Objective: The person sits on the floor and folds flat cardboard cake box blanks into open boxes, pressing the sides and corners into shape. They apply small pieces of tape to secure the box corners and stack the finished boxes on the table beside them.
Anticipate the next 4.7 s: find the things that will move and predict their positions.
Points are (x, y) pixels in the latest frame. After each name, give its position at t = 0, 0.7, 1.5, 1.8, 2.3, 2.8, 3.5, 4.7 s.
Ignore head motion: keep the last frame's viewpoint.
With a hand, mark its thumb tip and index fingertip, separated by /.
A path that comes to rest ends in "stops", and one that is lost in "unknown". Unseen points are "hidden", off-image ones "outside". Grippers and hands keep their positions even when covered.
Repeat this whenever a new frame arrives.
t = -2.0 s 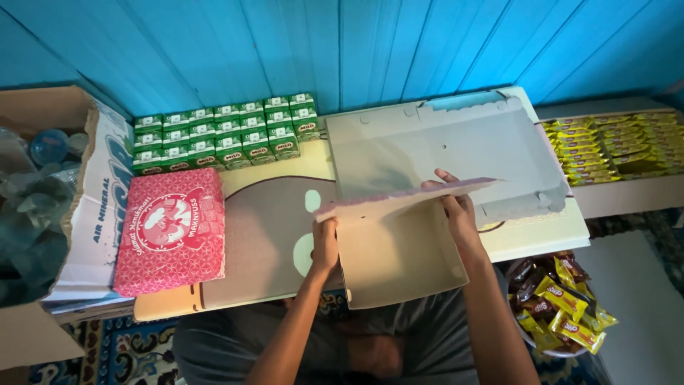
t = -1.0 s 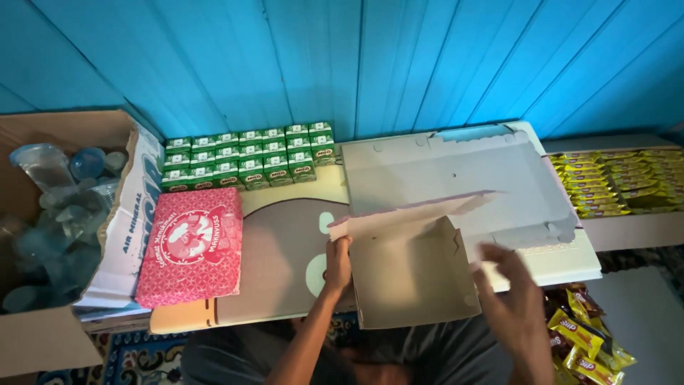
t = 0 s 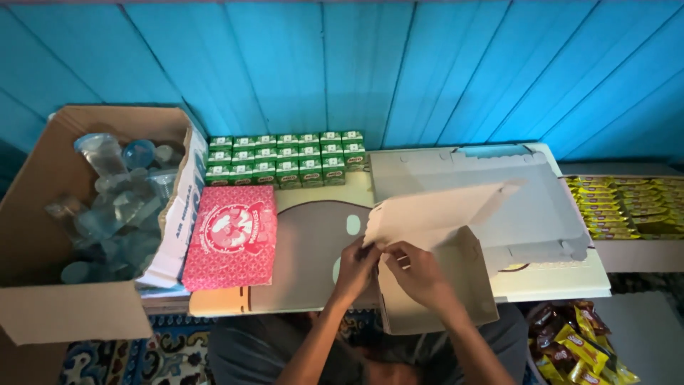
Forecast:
left hand: (385, 243)/(381, 253) (388, 262)/(375, 242) (379, 274)/(381, 283) (378, 278)/(380, 285) (374, 267)/(381, 276) (379, 267)/(382, 275) stops
right hand: (388, 261)/(386, 254) (394, 265)/(393, 262) (406, 264)/(397, 257) (404, 265)/(397, 260) (399, 268)/(393, 260) (393, 268)/(391, 261) (391, 266)/(391, 266) (392, 267)/(393, 266)

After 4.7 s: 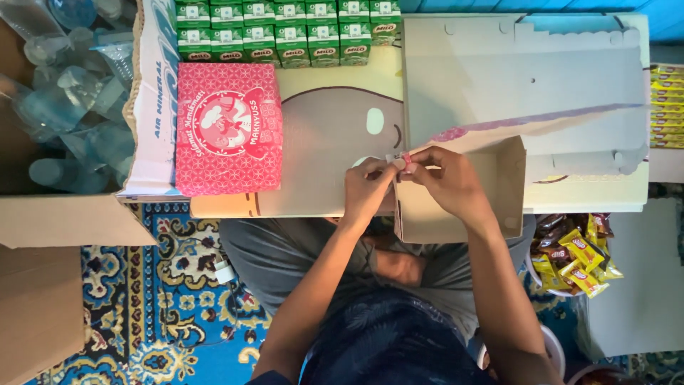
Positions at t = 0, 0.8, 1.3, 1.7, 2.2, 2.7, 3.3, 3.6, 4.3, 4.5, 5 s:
left hand: (396, 162)/(396, 174) (393, 166)/(396, 173) (393, 165)/(390, 172) (399, 163)/(390, 173) (397, 167)/(392, 171) (398, 171)/(392, 161) (395, 166)/(395, 159) (395, 165)/(393, 156) (390, 166)/(390, 157) (390, 165)/(390, 156) (399, 180)/(392, 146)
right hand: (410, 164)/(410, 162) (409, 168)/(404, 158) (409, 169)/(402, 158) (409, 171)/(403, 159) (405, 168)/(402, 156) (406, 164)/(401, 152) (403, 161)/(398, 148) stops

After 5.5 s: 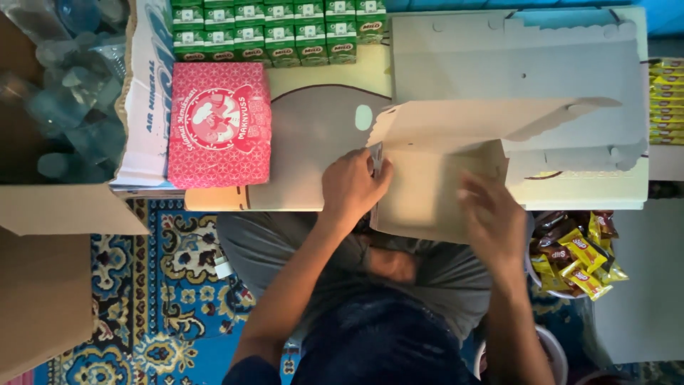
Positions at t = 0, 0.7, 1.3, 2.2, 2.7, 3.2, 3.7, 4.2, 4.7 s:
pink cardboard cake box: (440, 170) (439, 183) (438, 173) (444, 134) (438, 135) (435, 133) (445, 129) (439, 128) (437, 135)
left hand: (386, 161)/(369, 174) (381, 162)/(369, 176) (376, 149)/(367, 171) (391, 175)/(372, 200) (377, 183)/(367, 198) (378, 184)/(365, 193) (413, 212)/(382, 194) (400, 202)/(382, 168) (381, 144)/(370, 144)
right hand: (463, 194)/(465, 175) (497, 241)/(509, 223) (499, 216)/(502, 199) (484, 183)/(504, 162) (490, 190)/(493, 174) (491, 188)/(491, 174) (489, 191)/(514, 164) (457, 197)/(472, 181) (455, 206)/(464, 203)

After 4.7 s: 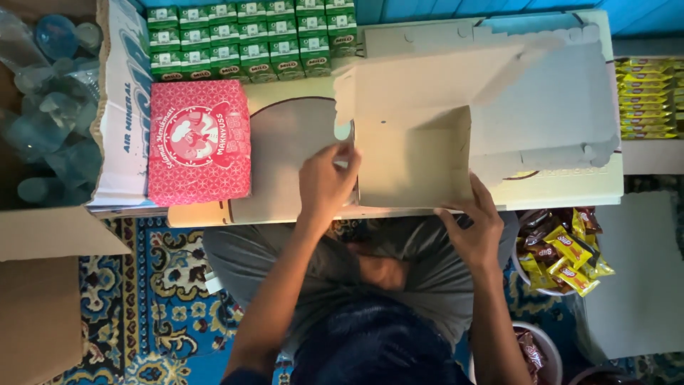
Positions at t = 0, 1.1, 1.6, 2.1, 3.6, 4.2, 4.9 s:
pink cardboard cake box: (411, 139) (395, 143) (390, 142) (378, 145) (370, 151) stops
right hand: (436, 206)/(445, 203) (412, 218)/(420, 213) (389, 231)/(398, 215) (394, 234)/(421, 198) (431, 170)/(426, 171) (432, 172)/(422, 170) (431, 167)/(422, 177)

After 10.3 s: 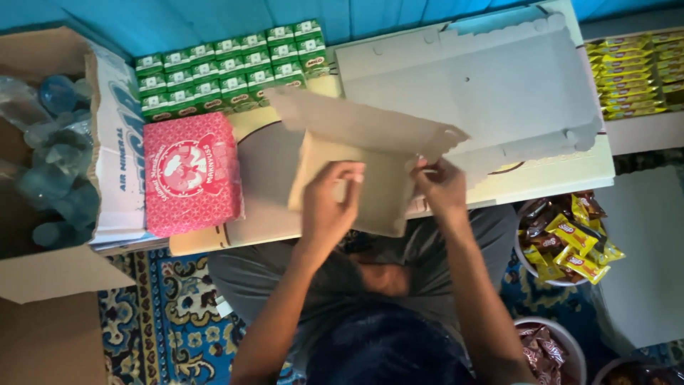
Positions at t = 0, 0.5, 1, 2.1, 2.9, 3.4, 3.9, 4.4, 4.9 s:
pink cardboard cake box: (360, 166) (377, 186) (381, 182) (373, 169) (373, 173) (373, 172) (373, 197) (365, 190) (374, 185)
left hand: (356, 178)/(362, 165) (321, 186)/(301, 175) (318, 168)/(314, 180) (311, 165)/(306, 171) (309, 164)/(307, 168) (306, 166)/(306, 170) (344, 239)/(323, 203) (344, 229)/(301, 171) (341, 219)/(321, 184)
right hand: (413, 171)/(419, 168) (413, 157)/(421, 152) (419, 162)/(431, 150) (423, 145)/(434, 146) (423, 145)/(431, 148) (427, 147)/(431, 151) (428, 217)/(433, 172) (423, 204)/(443, 150) (404, 204)/(419, 158)

